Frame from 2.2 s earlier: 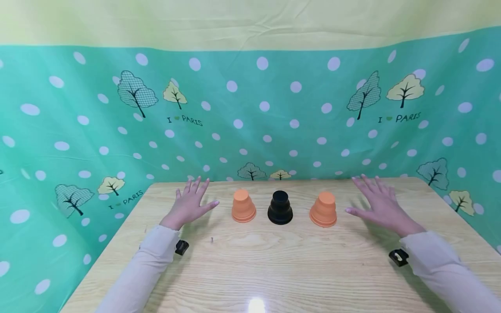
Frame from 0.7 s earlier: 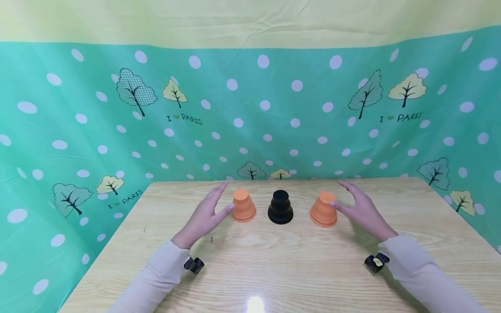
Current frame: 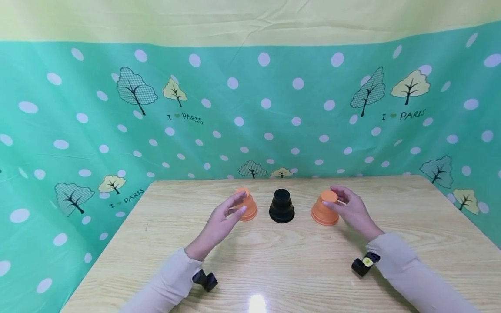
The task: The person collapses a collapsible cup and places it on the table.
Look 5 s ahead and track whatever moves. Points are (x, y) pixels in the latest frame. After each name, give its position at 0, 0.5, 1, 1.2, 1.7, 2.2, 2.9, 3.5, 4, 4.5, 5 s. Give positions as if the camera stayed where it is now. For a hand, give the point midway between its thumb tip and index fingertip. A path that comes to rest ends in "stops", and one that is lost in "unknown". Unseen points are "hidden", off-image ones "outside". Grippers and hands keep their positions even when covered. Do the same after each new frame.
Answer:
orange collapsible cup: (326, 209) (326, 209) (325, 208) (321, 208) (308, 212) (296, 215) (288, 218) stops
left hand: (243, 200) (257, 211) (262, 210) (263, 210) (265, 207) (273, 207) stops
right hand: (327, 195) (326, 197) (325, 198) (321, 200) (307, 209) (297, 216) (290, 223) (287, 226) (288, 226) (299, 202) (290, 201)

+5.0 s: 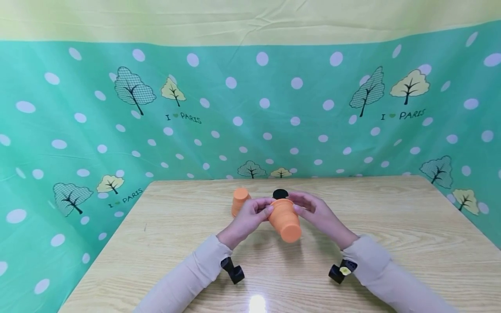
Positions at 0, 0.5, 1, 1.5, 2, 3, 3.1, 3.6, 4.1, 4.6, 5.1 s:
right hand: (289, 201) (286, 206) (285, 208) (284, 210) (284, 210) (285, 208) (285, 208) (285, 207) (281, 210) (279, 212) (287, 205)

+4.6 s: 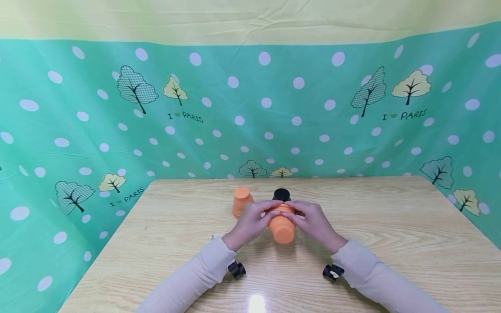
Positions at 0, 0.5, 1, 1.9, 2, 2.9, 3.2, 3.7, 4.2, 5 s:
orange collapsible cup: (283, 223) (288, 215) (287, 214) (280, 214) (280, 215) (280, 220) (280, 219) (283, 209) stops
left hand: (280, 209) (276, 203) (276, 205) (273, 201) (273, 202) (275, 204) (275, 201) stops
right hand: (281, 212) (289, 205) (292, 203) (286, 206) (284, 206) (275, 207) (278, 206) (287, 199) stops

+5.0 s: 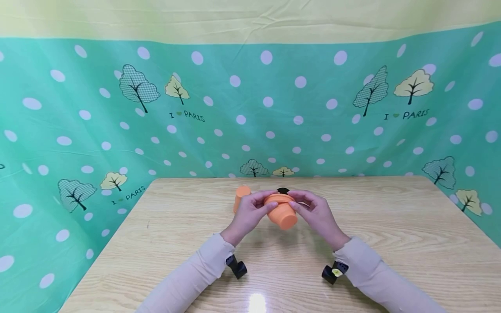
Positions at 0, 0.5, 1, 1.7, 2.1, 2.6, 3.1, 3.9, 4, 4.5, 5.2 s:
right hand: (287, 200) (280, 200) (277, 202) (288, 197) (289, 195) (288, 196) (280, 201) (283, 197) stops

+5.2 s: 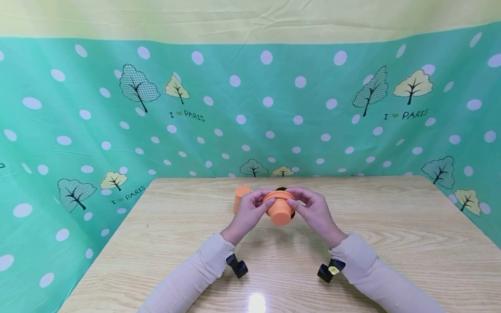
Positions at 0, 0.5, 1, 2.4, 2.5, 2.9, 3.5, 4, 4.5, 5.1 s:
right hand: (285, 197) (285, 196) (285, 196) (280, 206) (281, 206) (284, 204) (284, 201) (283, 199) (281, 199) (280, 204)

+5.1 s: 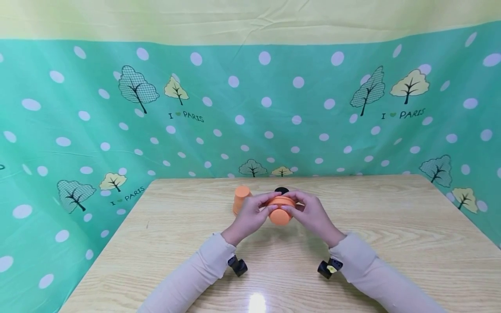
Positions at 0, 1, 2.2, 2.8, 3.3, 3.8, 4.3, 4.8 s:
orange collapsible cup: (280, 210) (283, 204) (283, 206) (284, 205) (286, 201) (284, 200) (281, 205) (282, 209)
left hand: (278, 201) (276, 197) (279, 200) (278, 196) (278, 192) (276, 191) (274, 195) (277, 198)
right hand: (279, 204) (285, 196) (284, 201) (285, 199) (289, 194) (288, 194) (282, 199) (279, 204)

